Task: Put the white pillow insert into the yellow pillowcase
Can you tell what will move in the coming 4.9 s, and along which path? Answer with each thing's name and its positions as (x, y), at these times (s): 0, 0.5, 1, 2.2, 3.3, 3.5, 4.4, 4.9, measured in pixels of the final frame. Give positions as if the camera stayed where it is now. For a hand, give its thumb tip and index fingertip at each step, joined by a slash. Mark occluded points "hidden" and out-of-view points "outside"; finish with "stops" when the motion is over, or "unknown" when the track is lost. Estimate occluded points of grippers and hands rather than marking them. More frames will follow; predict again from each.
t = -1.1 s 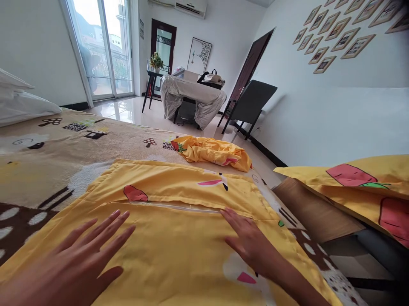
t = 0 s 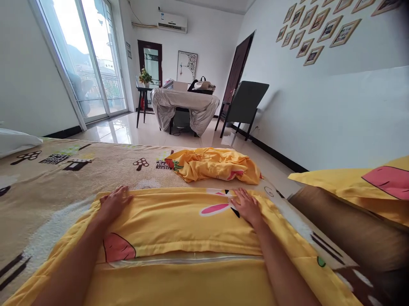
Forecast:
yellow rabbit-print pillowcase: (185, 255) (184, 251) (190, 252) (184, 252) (189, 251) (186, 257) (182, 266) (181, 273)
left hand: (130, 195)/(128, 188) (147, 199)/(149, 194) (155, 210)/(156, 196) (93, 193)/(95, 194) (176, 210)/(180, 196) (188, 224)/(186, 209) (122, 221)/(126, 205) (83, 221)/(83, 212)
right hand: (232, 198)/(232, 191) (242, 193)/(235, 192) (246, 195)/(246, 193) (260, 198)/(259, 199) (210, 201)/(207, 187) (185, 223)/(183, 208) (234, 216)/(235, 204) (268, 218)/(269, 209)

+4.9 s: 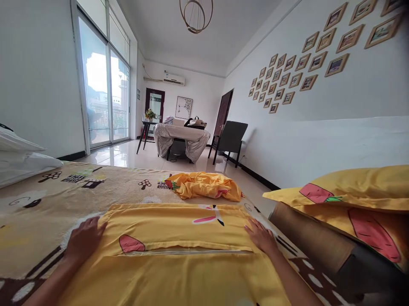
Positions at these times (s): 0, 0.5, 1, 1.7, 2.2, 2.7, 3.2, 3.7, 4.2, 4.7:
left hand: (105, 223)/(102, 219) (109, 223)/(104, 226) (108, 226)/(106, 233) (105, 227)/(101, 233) (104, 224)/(100, 230) (100, 222)/(98, 229) (97, 236)/(92, 240) (91, 235)/(92, 237) (127, 229)/(133, 224) (161, 218)/(163, 210)
right hand: (246, 226)/(248, 220) (257, 226)/(260, 232) (255, 230)/(259, 234) (257, 229)/(260, 233) (257, 229)/(259, 234) (257, 228)/(259, 234) (256, 229)/(260, 234) (257, 227)/(259, 232) (234, 220)/(232, 217) (193, 220)/(192, 213)

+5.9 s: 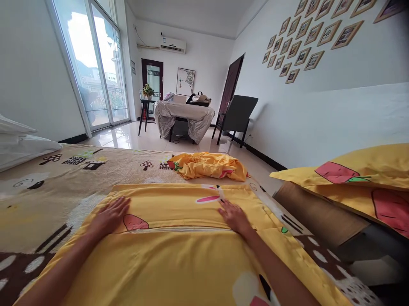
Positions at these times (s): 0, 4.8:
yellow rabbit-print pillowcase: (179, 247) (198, 264)
white pillow insert: (11, 126) outside
right hand: (219, 209)/(218, 201) (135, 186)/(149, 168)

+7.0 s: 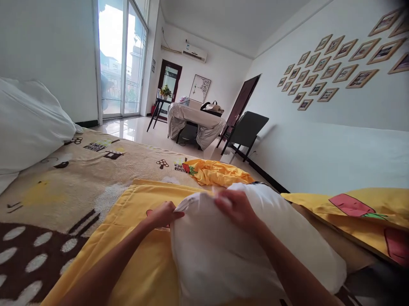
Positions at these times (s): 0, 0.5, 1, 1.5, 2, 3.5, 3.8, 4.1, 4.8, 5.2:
white pillow insert: (256, 247) (273, 245) (269, 229) (268, 225) (273, 225) (275, 225) stops
left hand: (181, 214)/(171, 220) (166, 222)/(166, 224) (178, 216)/(193, 208) (205, 229)/(207, 214) (204, 220)/(206, 220) (205, 222)/(210, 223) (205, 223)/(208, 226) (204, 222)/(205, 226) (207, 227)/(215, 228) (209, 225)/(212, 230)
right hand: (213, 199)/(219, 206) (197, 287)/(195, 278) (214, 233)/(205, 230) (214, 221)/(204, 211) (219, 225)/(214, 210) (217, 222)/(216, 229) (216, 224)/(217, 231) (214, 223)/(215, 227) (218, 223)/(217, 231) (217, 224)/(216, 232)

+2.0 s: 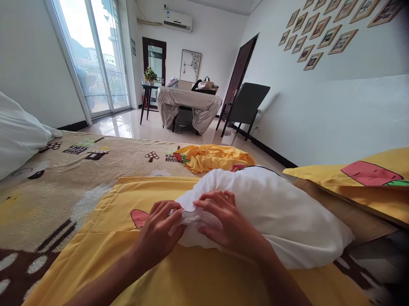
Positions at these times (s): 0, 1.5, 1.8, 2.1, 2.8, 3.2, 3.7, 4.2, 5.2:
yellow rabbit-print pillowcase: (185, 270) (185, 270) (185, 270) (185, 270) (185, 270) (185, 270) (185, 270) (185, 270) (177, 265)
white pillow insert: (265, 217) (267, 218) (270, 220) (269, 220) (271, 220) (270, 221) (270, 221) (270, 220) (255, 218)
left hand: (183, 220)/(186, 218) (184, 222)/(187, 223) (184, 223)/(186, 227) (183, 222)/(184, 227) (184, 230)/(192, 231) (185, 227)/(189, 232) (186, 230)/(181, 237) (182, 221)/(182, 225) (171, 259)/(180, 239)
right hand: (202, 223)/(194, 206) (194, 223)/(193, 231) (196, 224)/(195, 233) (193, 223)/(192, 228) (195, 224)/(194, 234) (193, 226)/(192, 235) (190, 228)/(188, 233) (185, 231)/(185, 202) (243, 176)/(242, 183)

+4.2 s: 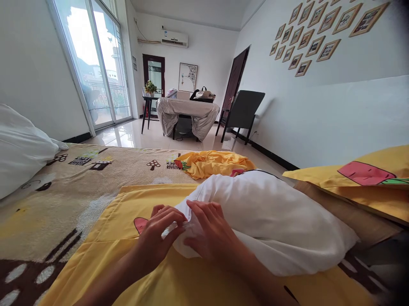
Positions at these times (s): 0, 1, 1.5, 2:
yellow rabbit-print pillowcase: (182, 274) (180, 272) (181, 286) (184, 294)
white pillow insert: (265, 221) (253, 220) hidden hidden
left hand: (183, 225)/(184, 229) (174, 266)/(182, 245) (190, 268)/(194, 249) (190, 283)/(200, 270)
right hand: (187, 236)/(186, 207) (238, 181)/(239, 187) unknown

